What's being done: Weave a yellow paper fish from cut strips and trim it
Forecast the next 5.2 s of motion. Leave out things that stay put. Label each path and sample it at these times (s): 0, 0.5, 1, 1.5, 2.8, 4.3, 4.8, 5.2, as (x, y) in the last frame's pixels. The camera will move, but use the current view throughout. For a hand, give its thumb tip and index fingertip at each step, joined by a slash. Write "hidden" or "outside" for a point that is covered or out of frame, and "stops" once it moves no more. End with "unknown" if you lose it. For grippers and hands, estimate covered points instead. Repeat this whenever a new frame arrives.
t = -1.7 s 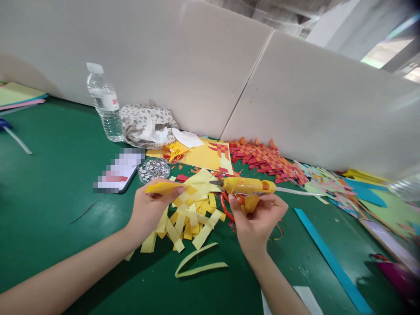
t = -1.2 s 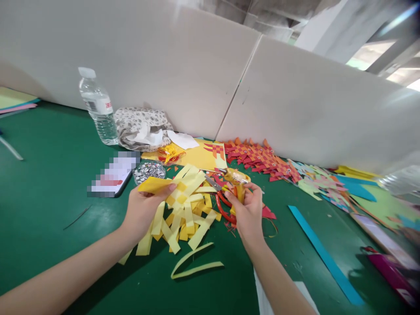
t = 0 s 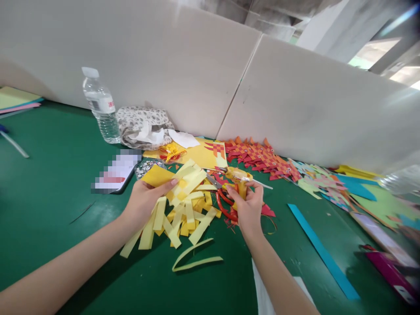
yellow hot glue gun: (239, 178) (223, 183) (220, 185) (220, 185) (220, 185) (217, 193) (218, 203) (219, 203)
woven yellow paper piece: (173, 181) (165, 201) (126, 190) (139, 213) (179, 252) (178, 257) stops
folded pale yellow paper strip: (192, 257) (192, 257) (182, 248) hidden hidden hidden hidden hidden
pile of yellow paper strips: (180, 219) (180, 219) (171, 217) (166, 184) (159, 202) stops
left hand: (176, 179)/(173, 174) (169, 200)/(166, 194) (132, 187)/(130, 180) (141, 213)/(140, 205) (164, 296)/(185, 264) (234, 210)/(233, 208) (236, 222)/(237, 222) (235, 223)/(236, 226)
right hand: (230, 187)/(247, 186) (222, 189)/(232, 185) (189, 243)/(186, 249) (174, 190)/(172, 193) (193, 242)/(190, 246) (256, 192)/(250, 183) (254, 198)/(250, 199) (253, 199)/(250, 203)

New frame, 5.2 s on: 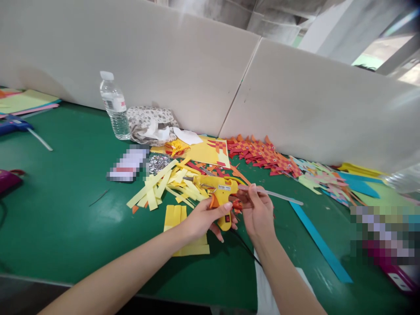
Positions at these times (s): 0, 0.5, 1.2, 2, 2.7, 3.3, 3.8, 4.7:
yellow hot glue gun: (221, 192) (223, 191) (215, 187) (217, 186) (244, 182) (237, 189) (231, 204) (213, 220)
left hand: (234, 203)/(235, 209) (236, 203)/(238, 212) (232, 199)/(220, 214) (238, 202)/(225, 214) (184, 224)/(187, 225) (190, 252)/(183, 251) (178, 244)/(181, 234) (174, 249)/(181, 233)
right hand: (251, 185)/(249, 190) (256, 184)/(249, 190) (238, 190)/(238, 190) (237, 190)/(237, 189) (246, 191)/(237, 190) (243, 193)/(236, 194) (240, 205)/(234, 203) (218, 219)/(215, 216)

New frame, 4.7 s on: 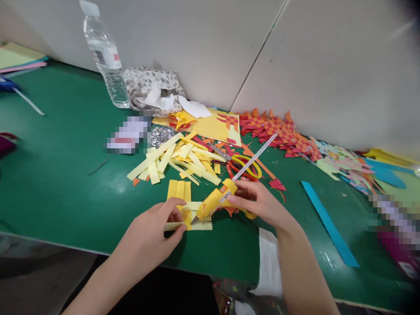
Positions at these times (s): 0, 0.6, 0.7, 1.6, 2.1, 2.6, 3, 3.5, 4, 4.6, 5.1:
yellow hot glue gun: (220, 199) (219, 199) (220, 199) (230, 192) (236, 186) (237, 186) (244, 178) (247, 177) (246, 178) (241, 182) (254, 176)
left hand: (177, 224)/(185, 209) (178, 225)/(186, 209) (177, 225)/(186, 209) (177, 218)/(186, 207) (182, 224)/(185, 206) (187, 220)/(184, 208) (190, 222)/(191, 209) (188, 218)/(192, 206) (165, 215)/(165, 200) (187, 222)/(188, 206) (193, 206)/(192, 199)
right hand: (228, 198)/(223, 195) (227, 199)/(221, 194) (227, 199)/(222, 196) (237, 192)/(232, 190) (244, 185)/(235, 182) (244, 184)/(237, 181) (254, 178)/(245, 177) (257, 177)/(248, 174) (257, 176)/(247, 176) (253, 178)/(244, 182) (245, 193)/(248, 171)

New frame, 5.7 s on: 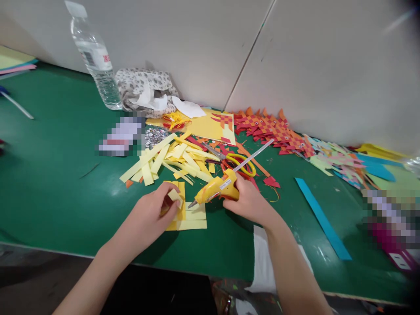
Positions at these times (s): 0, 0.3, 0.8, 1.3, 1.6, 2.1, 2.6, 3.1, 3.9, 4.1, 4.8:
yellow hot glue gun: (219, 188) (215, 187) (216, 187) (216, 187) (215, 187) (223, 182) (236, 170) (244, 168) (246, 167) (245, 167) (212, 183)
left hand: (180, 201)/(179, 197) (179, 200)/(180, 192) (179, 200)/(180, 192) (179, 200)/(180, 191) (179, 200)/(181, 192) (174, 205)/(180, 189) (181, 203)/(181, 190) (183, 204)/(182, 191) (171, 205)/(176, 186) (171, 207)/(177, 193) (162, 221)/(172, 213)
right hand: (226, 200)/(222, 182) (224, 198)/(220, 179) (224, 197)/(220, 177) (223, 197)/(219, 177) (223, 198)/(219, 176) (228, 196)/(227, 180) (234, 184)/(240, 168) (238, 181)/(247, 167) (238, 181)/(248, 168) (238, 182)/(247, 168) (217, 194)/(218, 175)

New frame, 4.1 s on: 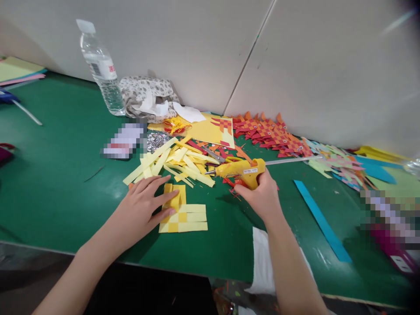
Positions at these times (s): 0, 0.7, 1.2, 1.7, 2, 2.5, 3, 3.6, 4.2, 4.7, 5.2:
yellow hot glue gun: (243, 170) (211, 185) (206, 187) (206, 186) (207, 187) (206, 187) (208, 186) (216, 179) (231, 171) (240, 168) (252, 164)
woven yellow paper piece: (180, 213) (180, 212) (179, 212) (180, 212) (179, 212) (179, 211) (180, 211) (179, 211) (180, 212) (180, 212) (175, 227)
left hand: (171, 209)/(178, 195) (163, 222)/(173, 215) (164, 222)/(173, 216) (164, 222)/(173, 215) (164, 221)/(174, 210) (166, 218)/(172, 212) (166, 218)/(175, 206) (166, 217)/(175, 207) (165, 216)/(174, 199) (164, 216)/(171, 199) (165, 268)/(175, 232)
right hand: (236, 184)/(245, 171) (216, 196)/(217, 177) (212, 197)/(212, 176) (215, 197)/(212, 176) (214, 197)/(213, 175) (214, 197)/(212, 176) (215, 197)/(214, 176) (220, 191)/(224, 178) (226, 184)/(236, 172) (231, 182)/(241, 174) (237, 178)/(250, 173)

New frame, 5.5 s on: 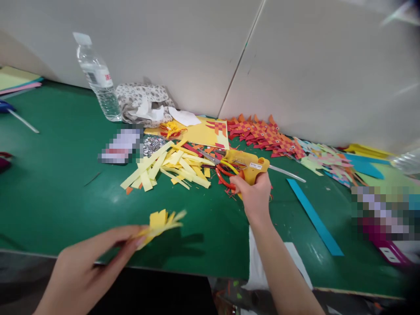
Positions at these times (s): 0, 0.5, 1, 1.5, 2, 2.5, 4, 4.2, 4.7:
yellow hot glue gun: (248, 164) (249, 164) (237, 169) (221, 178) (209, 184) stops
woven yellow paper piece: (157, 226) (177, 210) stops
left hand: (136, 238)/(142, 230) (176, 211)/(174, 197) (173, 206)/(168, 205) (172, 198)/(166, 202) (168, 202)/(164, 196) (169, 201)/(163, 198) (169, 202)/(170, 203) stops
right hand: (233, 176)/(244, 173) (233, 176)/(245, 175) (227, 182)/(238, 172) (223, 189)/(225, 176) (215, 193)/(214, 175) (217, 192)/(216, 176) (214, 195)/(213, 177) (214, 195)/(214, 177) (216, 194)/(217, 174)

